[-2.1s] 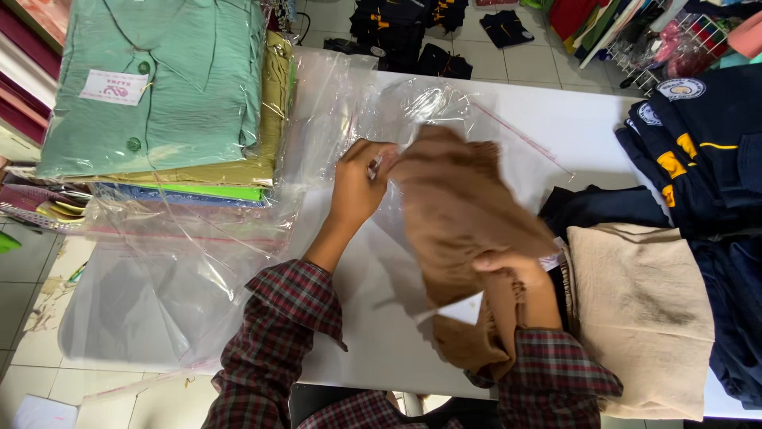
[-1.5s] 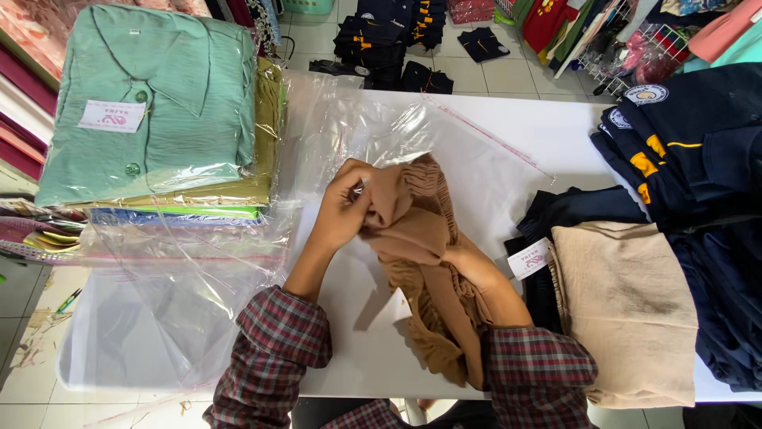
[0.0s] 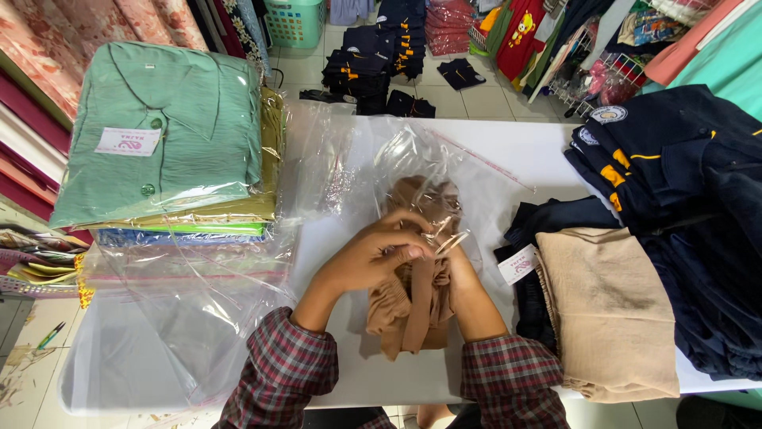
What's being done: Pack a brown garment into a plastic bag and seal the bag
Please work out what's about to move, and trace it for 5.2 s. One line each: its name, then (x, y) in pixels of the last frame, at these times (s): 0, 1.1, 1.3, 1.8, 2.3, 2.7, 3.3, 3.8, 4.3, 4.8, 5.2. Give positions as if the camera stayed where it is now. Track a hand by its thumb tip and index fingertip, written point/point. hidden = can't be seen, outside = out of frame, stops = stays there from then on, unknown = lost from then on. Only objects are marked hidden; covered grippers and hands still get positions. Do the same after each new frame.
brown garment: (417, 265) (429, 240) (423, 247) (427, 248) (439, 228) (447, 218) (448, 211) (447, 214) (448, 218) (452, 215) (449, 221)
clear plastic bag: (423, 197) (434, 196) (433, 199) (439, 204) (446, 200) (457, 202) (457, 200) (449, 203) (452, 207) stops
left hand: (422, 257)/(430, 261) (409, 255)/(387, 202) (421, 273)/(414, 211) (418, 258)/(428, 221) (405, 242)/(418, 222) (420, 261)/(426, 260) (403, 259)/(414, 251) (394, 276)/(398, 254) (396, 273)/(402, 258) (402, 272)/(401, 246) (416, 261)/(418, 270)
right hand: (422, 254)/(417, 245) (433, 248)/(401, 242) (406, 226)/(421, 231) (447, 237)/(471, 238) (433, 204)/(456, 189) (434, 193)/(462, 172) (441, 199)/(443, 196) (442, 191)/(484, 176) (462, 225)/(479, 207) (419, 244)/(428, 210) (449, 238)/(452, 210)

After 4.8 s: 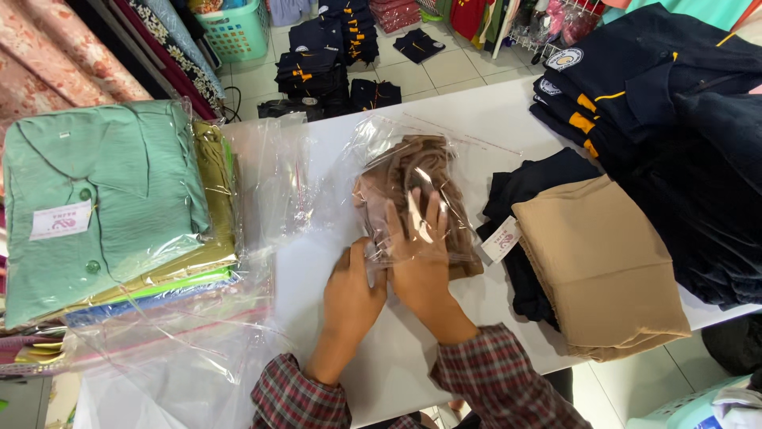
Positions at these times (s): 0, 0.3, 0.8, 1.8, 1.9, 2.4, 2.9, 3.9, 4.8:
brown garment: (414, 205) (416, 211) (408, 209) (408, 209) (408, 210) (409, 206) (404, 208) (406, 203) (398, 205)
clear plastic bag: (412, 197) (412, 200) (408, 199) (410, 194) (411, 194) (408, 195) (401, 196) (402, 188) (392, 194)
left hand: (378, 275)/(370, 249) (385, 263)/(388, 272) (395, 269)/(402, 271) (400, 275)/(401, 274) (401, 275)/(401, 275) (399, 279)/(400, 276) (401, 281)/(399, 287) (404, 284)/(401, 293) (399, 277)/(398, 279)
right hand: (388, 243)/(387, 207) (419, 227)/(416, 198) (388, 199)/(384, 195) (411, 231)/(421, 200) (421, 226)/(437, 194) (395, 206)/(382, 178) (390, 190)/(348, 172) (386, 187)/(363, 168) (365, 225)/(350, 206)

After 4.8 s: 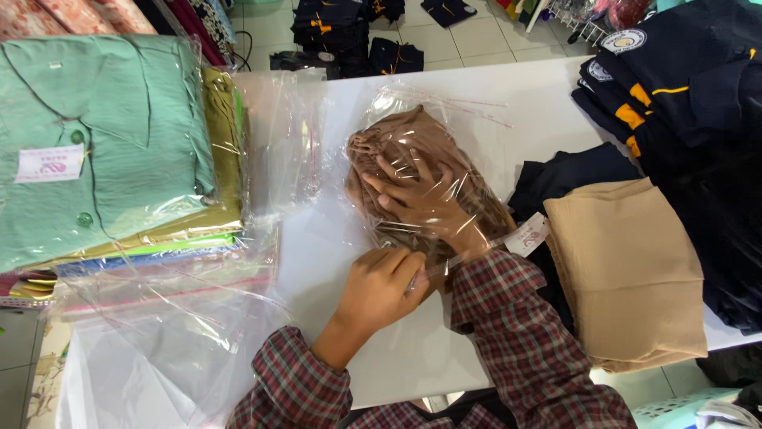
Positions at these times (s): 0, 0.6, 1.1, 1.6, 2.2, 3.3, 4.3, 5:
brown garment: (423, 188) (424, 194) (429, 201) (428, 198) (447, 207) (417, 215) (426, 231) (404, 240)
clear plastic bag: (423, 179) (425, 184) (429, 192) (430, 189) (443, 186) (420, 203) (428, 215) (403, 228)
left hand: (419, 269)/(419, 272) (402, 259)/(409, 257) (411, 292)/(412, 287) (402, 320)/(424, 274) (377, 201)/(384, 189) (318, 131)/(316, 112) (356, 180)/(349, 182) (377, 262)/(334, 245)
right hand: (385, 206)/(370, 183) (414, 212)/(415, 180) (488, 267)/(489, 255) (499, 250)/(487, 219) (521, 204)/(525, 158) (495, 165)/(503, 159) (518, 140)/(530, 148) (442, 275)/(458, 240)

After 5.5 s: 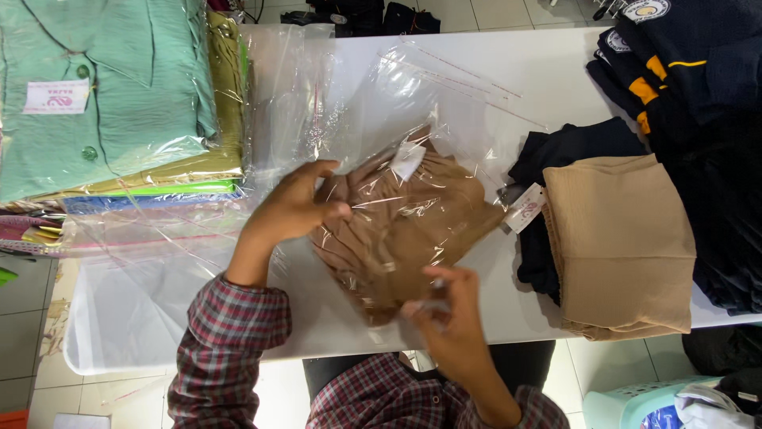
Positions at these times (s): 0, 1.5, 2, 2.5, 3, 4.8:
brown garment: (402, 224) (381, 208) (365, 198) (346, 199) (363, 198) (354, 195)
clear plastic bag: (410, 217) (397, 207) (386, 197) (362, 196) stops
left hand: (347, 212)/(340, 170) (365, 173)/(341, 150) (467, 244)/(449, 222) (447, 219)/(451, 229) (447, 227)/(456, 233) (469, 233)/(455, 243)
right hand: (410, 312)/(426, 278) (469, 244)/(483, 222) (459, 239)/(459, 239) (418, 222)/(421, 215) (327, 182)/(329, 148) (338, 227)/(314, 210)

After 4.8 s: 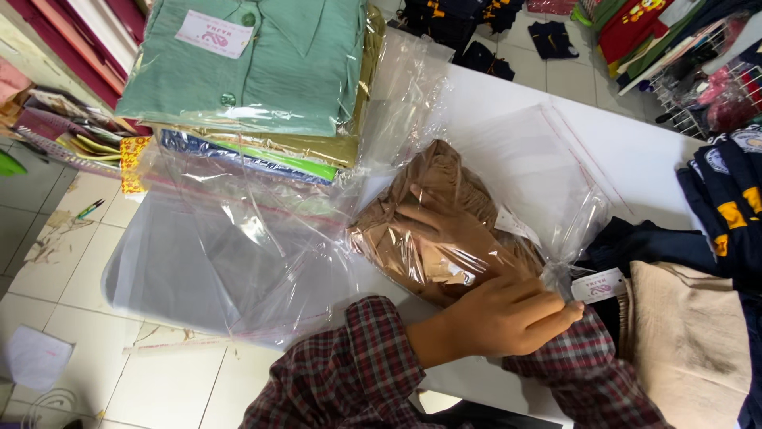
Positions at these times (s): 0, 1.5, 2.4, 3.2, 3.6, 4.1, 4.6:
brown garment: (438, 226) (438, 230) (445, 230) (451, 251) (481, 258) (465, 248) (511, 244)
clear plastic bag: (464, 232) (462, 239) (483, 241) (467, 257) (496, 263) (481, 253) (524, 239)
left hand: (578, 315)/(558, 320) (565, 311)/(561, 321) (563, 308)/(558, 320) (529, 258)/(510, 239) (558, 211)/(521, 212) (514, 216)/(514, 186) (533, 212)/(562, 160)
right hand: (409, 251)/(396, 228) (397, 256)/(364, 241) (467, 265)/(467, 222) (493, 407)/(524, 368) (525, 386)/(523, 370) (545, 342)/(552, 333) (525, 317)/(526, 320)

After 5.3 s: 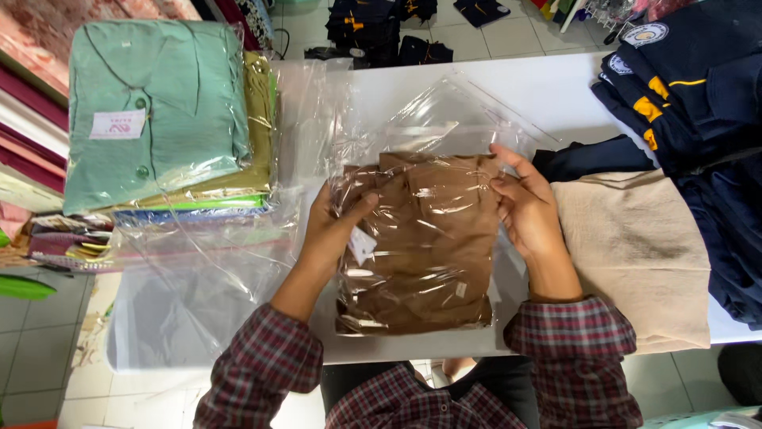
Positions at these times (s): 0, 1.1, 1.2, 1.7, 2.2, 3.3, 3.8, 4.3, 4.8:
left hand: (372, 204)/(358, 184) (440, 246)/(431, 197) (441, 251)/(433, 207) (376, 187)/(350, 166) (364, 178)/(335, 163) (449, 128)/(452, 131) (469, 139)/(470, 137) (466, 143)/(456, 144) (464, 136)/(458, 133)
right hand: (500, 187)/(501, 159) (455, 172)/(479, 158) (457, 166)/(472, 166) (468, 156)/(455, 162) (469, 151)/(462, 155) (467, 148)/(465, 145) (470, 145)/(470, 140) stops

